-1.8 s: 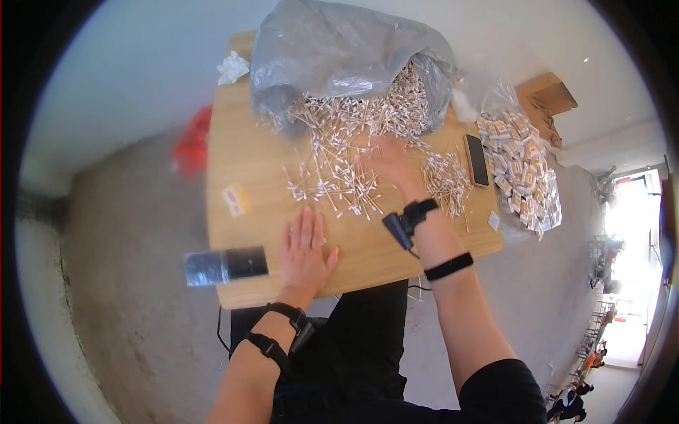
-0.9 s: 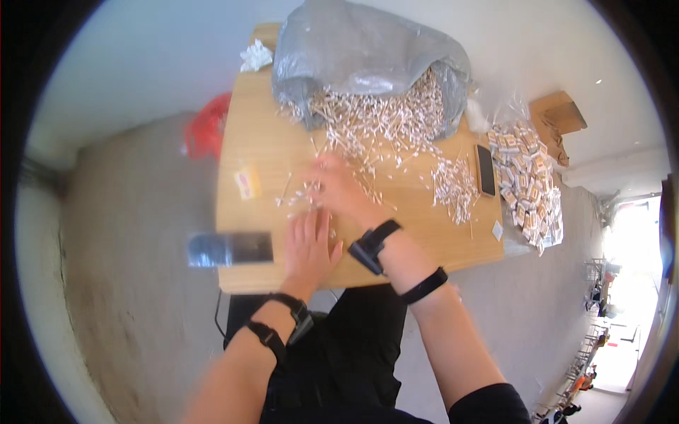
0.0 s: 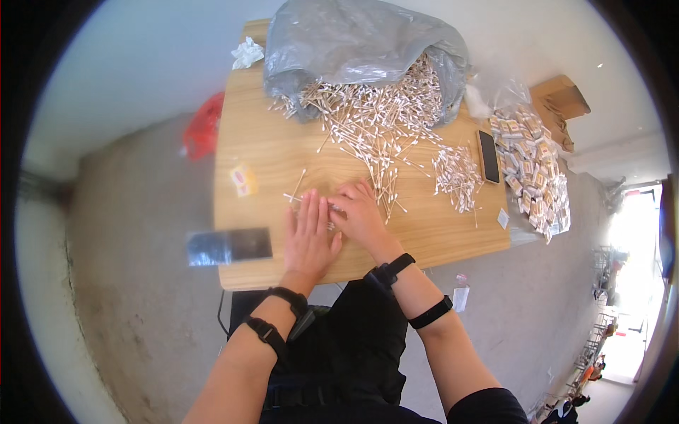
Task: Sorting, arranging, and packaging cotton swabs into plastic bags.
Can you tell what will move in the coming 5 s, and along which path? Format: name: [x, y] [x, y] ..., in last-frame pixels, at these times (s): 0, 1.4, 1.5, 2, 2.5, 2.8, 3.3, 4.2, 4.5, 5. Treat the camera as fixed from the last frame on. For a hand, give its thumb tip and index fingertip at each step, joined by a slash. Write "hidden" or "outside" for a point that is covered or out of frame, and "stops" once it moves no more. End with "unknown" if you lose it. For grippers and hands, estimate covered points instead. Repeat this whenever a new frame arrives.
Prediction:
bunch of cotton swabs: [324, 212] [345, 219] stops
left hand: [339, 234]/[321, 198] [357, 249]/[346, 210] stops
right hand: [336, 206]/[332, 200] [364, 207]/[360, 198] [361, 214]/[356, 205] [338, 202]/[332, 199] [349, 192]/[352, 188] [353, 207]/[355, 201] [349, 200]/[354, 193] [357, 199]/[354, 194] [352, 190]/[351, 183] [359, 205]/[360, 202]

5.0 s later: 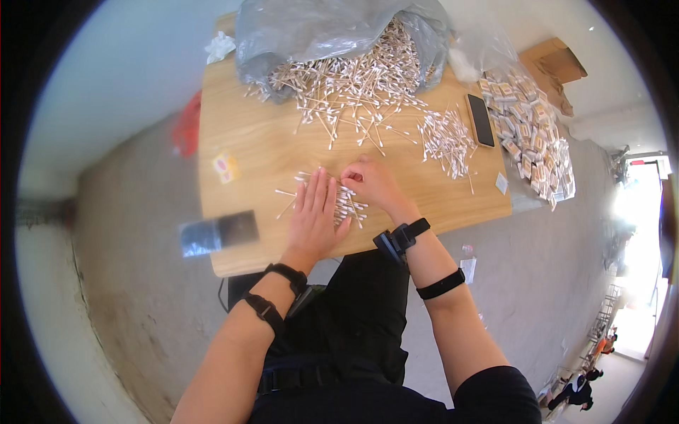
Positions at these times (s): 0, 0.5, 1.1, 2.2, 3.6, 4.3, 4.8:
bunch of cotton swabs: [328, 199] [329, 197] [329, 198] [318, 212] [322, 200] [322, 200] [327, 203]
left hand: [347, 219]/[332, 179] [347, 218]/[327, 180] [346, 218]/[330, 181] [348, 225]/[341, 188] [253, 196]/[252, 190] [285, 167]/[277, 168] [333, 191]/[332, 174]
right hand: [345, 179]/[346, 177] [351, 176]/[352, 175] [387, 153]/[384, 151] [285, 168]/[287, 168] [357, 208]/[362, 203] stops

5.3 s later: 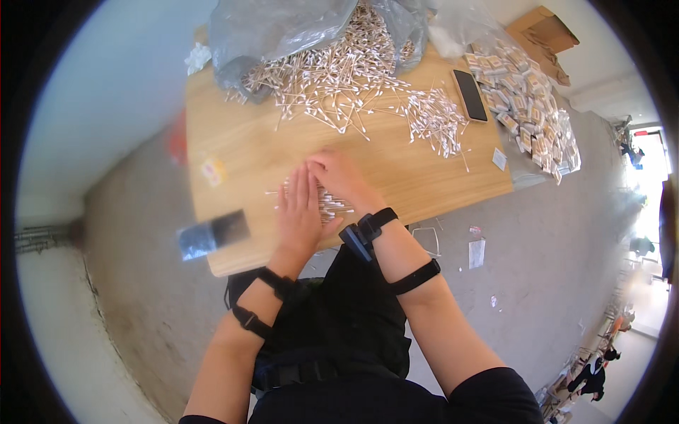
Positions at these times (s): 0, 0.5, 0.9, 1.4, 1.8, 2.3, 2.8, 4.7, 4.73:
bunch of cotton swabs: [313, 198] [311, 163] [308, 172] [309, 171] [302, 173] [302, 172] [307, 169] [307, 175] [307, 175]
left hand: [339, 217]/[312, 173] [337, 176]/[305, 139] [344, 197]/[307, 151] [341, 220]/[318, 172] [341, 214]/[317, 170] [345, 210]/[321, 175] [347, 201]/[307, 155] [334, 195]/[302, 143] [334, 196]/[302, 143]
right hand: [314, 160]/[314, 158] [367, 172]/[359, 171] [362, 169]/[360, 160] [344, 163]/[335, 152] [308, 165]/[298, 155] [309, 164]/[308, 164] [325, 138]/[322, 131] [357, 140]/[344, 140] [357, 141]/[344, 140]

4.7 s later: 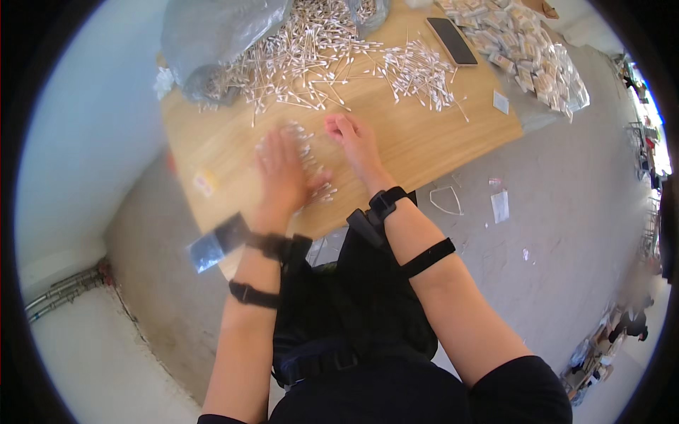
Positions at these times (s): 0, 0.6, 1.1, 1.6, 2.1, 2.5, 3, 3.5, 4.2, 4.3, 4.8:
left hand: [331, 177]/[285, 133] [330, 188]/[289, 145] [322, 187]/[275, 143] [327, 181]/[273, 135] [332, 184]/[279, 136] [330, 185]/[272, 136] [324, 193]/[266, 145] [332, 203]/[287, 159] [337, 202]/[288, 159] [337, 203]/[287, 159] [333, 207]/[276, 159]
right hand: [339, 116]/[327, 119] [309, 146]/[307, 143] [315, 130]/[317, 124] [310, 109]/[301, 104] [320, 102]/[307, 100] [320, 102]/[310, 97] [332, 101]/[319, 100] [311, 155]/[309, 141] [323, 164]/[324, 157] [322, 163]/[324, 155] [323, 131]/[316, 122]

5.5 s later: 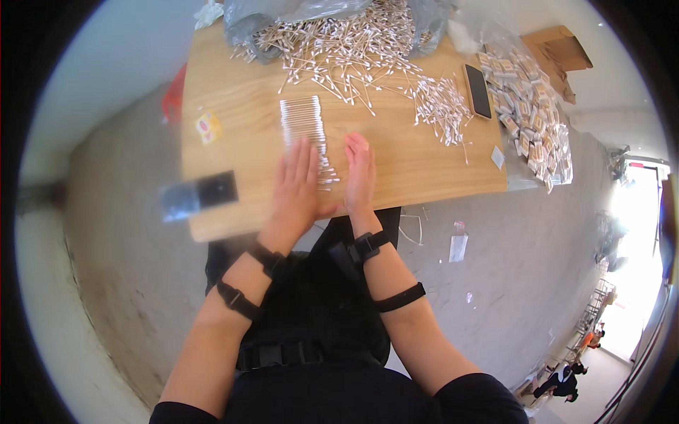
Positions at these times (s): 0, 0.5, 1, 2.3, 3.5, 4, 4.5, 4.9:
left hand: [336, 205]/[311, 148] [331, 224]/[310, 163] [327, 225]/[304, 163] [325, 209]/[289, 154] [325, 190]/[289, 131] [317, 164]/[276, 108] [332, 150]/[301, 97] unknown
right hand: [365, 145]/[354, 134] [356, 151]/[345, 137] [353, 155]/[345, 142] [354, 143]/[344, 129] [338, 120]/[331, 109] [333, 100]/[325, 91] [340, 103]/[358, 88] [351, 106]/[359, 95]

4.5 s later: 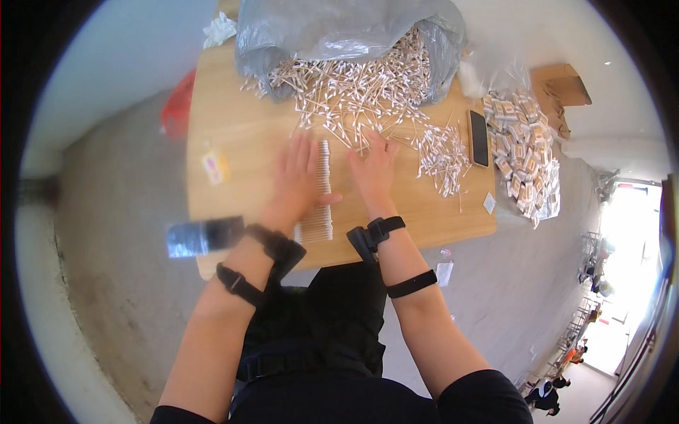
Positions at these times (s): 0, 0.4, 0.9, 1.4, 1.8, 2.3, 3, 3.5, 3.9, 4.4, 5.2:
bunch of cotton swabs: [312, 191] [312, 200] [313, 211] [313, 210] [313, 210] [313, 210] [313, 210] [314, 207] [311, 199] stops
right hand: [349, 149]/[368, 134] [360, 151]/[368, 141] [370, 144]/[373, 138] [330, 127]/[332, 114] [340, 118]/[345, 106] [333, 145]/[328, 136] [334, 127]/[333, 115] [330, 132]/[330, 124] [339, 156]/[341, 150] [344, 157]/[345, 154] [356, 152]/[368, 131]

